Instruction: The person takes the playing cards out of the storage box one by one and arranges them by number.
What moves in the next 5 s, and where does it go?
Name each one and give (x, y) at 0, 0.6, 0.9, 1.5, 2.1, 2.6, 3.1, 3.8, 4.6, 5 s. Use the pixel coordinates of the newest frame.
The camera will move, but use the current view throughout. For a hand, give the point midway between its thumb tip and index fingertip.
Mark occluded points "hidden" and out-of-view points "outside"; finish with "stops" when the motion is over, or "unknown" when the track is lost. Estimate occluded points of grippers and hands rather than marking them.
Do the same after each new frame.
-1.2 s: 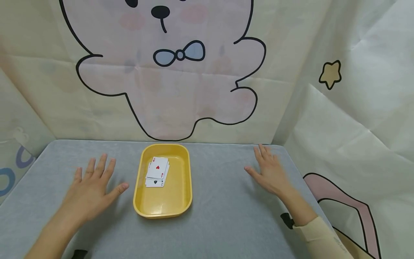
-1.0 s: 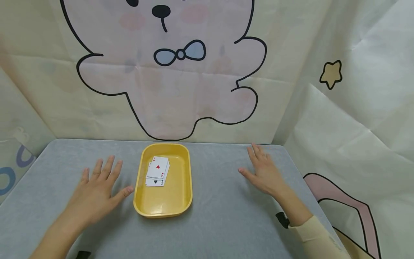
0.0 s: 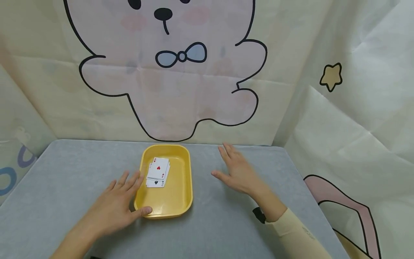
right hand: (219, 159) (197, 156) (186, 156) (168, 159) (157, 161) (154, 164) (157, 169) (158, 168) (157, 173) (158, 172)

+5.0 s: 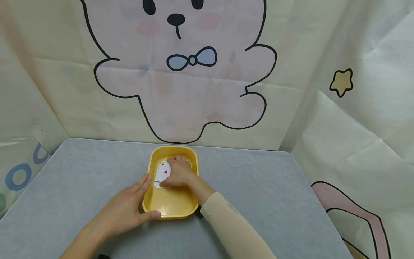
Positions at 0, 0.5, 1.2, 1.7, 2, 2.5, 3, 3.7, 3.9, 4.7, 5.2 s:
ace of hearts card: (166, 172) (165, 167) (177, 157) (192, 155) (203, 153) (212, 161) (212, 169) stops
right hand: (166, 173) (165, 167) (175, 157) (192, 155) (203, 153) (212, 162) (213, 170) (214, 161) (211, 155) (187, 153) (170, 157)

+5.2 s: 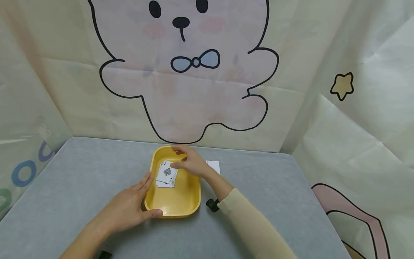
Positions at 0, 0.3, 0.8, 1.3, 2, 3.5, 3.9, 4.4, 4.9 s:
ace of spades card: (168, 171) (168, 171) (168, 171) (168, 171) (169, 173) (173, 162) (180, 162) (199, 163) (212, 163)
right hand: (172, 157) (166, 160) (166, 167) (166, 172) (168, 174) (171, 161) (178, 162) (197, 163) (211, 164)

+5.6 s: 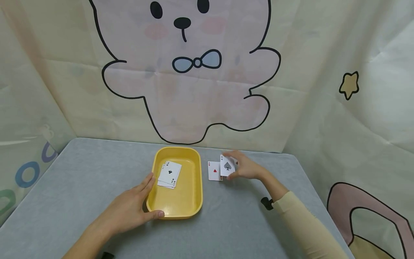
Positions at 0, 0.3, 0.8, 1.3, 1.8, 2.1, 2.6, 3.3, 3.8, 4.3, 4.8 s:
right hand: (227, 166) (231, 170) (233, 173) (233, 174) (234, 169) (233, 161) (224, 157) (205, 158) (191, 159) (179, 160) (169, 162)

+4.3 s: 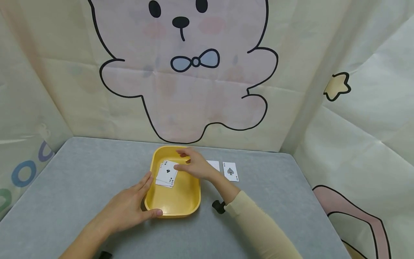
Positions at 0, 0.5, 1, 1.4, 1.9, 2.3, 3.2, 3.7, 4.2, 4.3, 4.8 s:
ace of clubs card: (168, 171) (168, 171) (168, 171) (168, 170) (168, 171) (168, 171) (169, 166) (172, 161) (176, 161) (177, 161) (185, 160)
right hand: (177, 159) (167, 161) (166, 167) (167, 172) (167, 172) (167, 173) (167, 167) (171, 161) (174, 162) (175, 162) (183, 160)

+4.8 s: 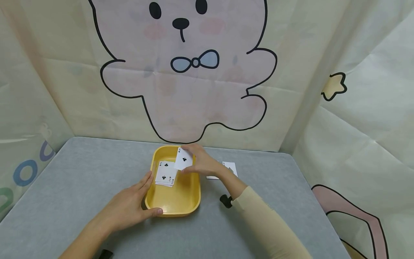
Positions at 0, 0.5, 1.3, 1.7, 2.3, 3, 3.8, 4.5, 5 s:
ace of clubs card: (184, 160) (198, 160) (220, 159) (230, 160) (242, 163) (245, 170) stops
right hand: (183, 160) (196, 159) (219, 159) (229, 160) (243, 164) (247, 172) (248, 172) (244, 161) (238, 157)

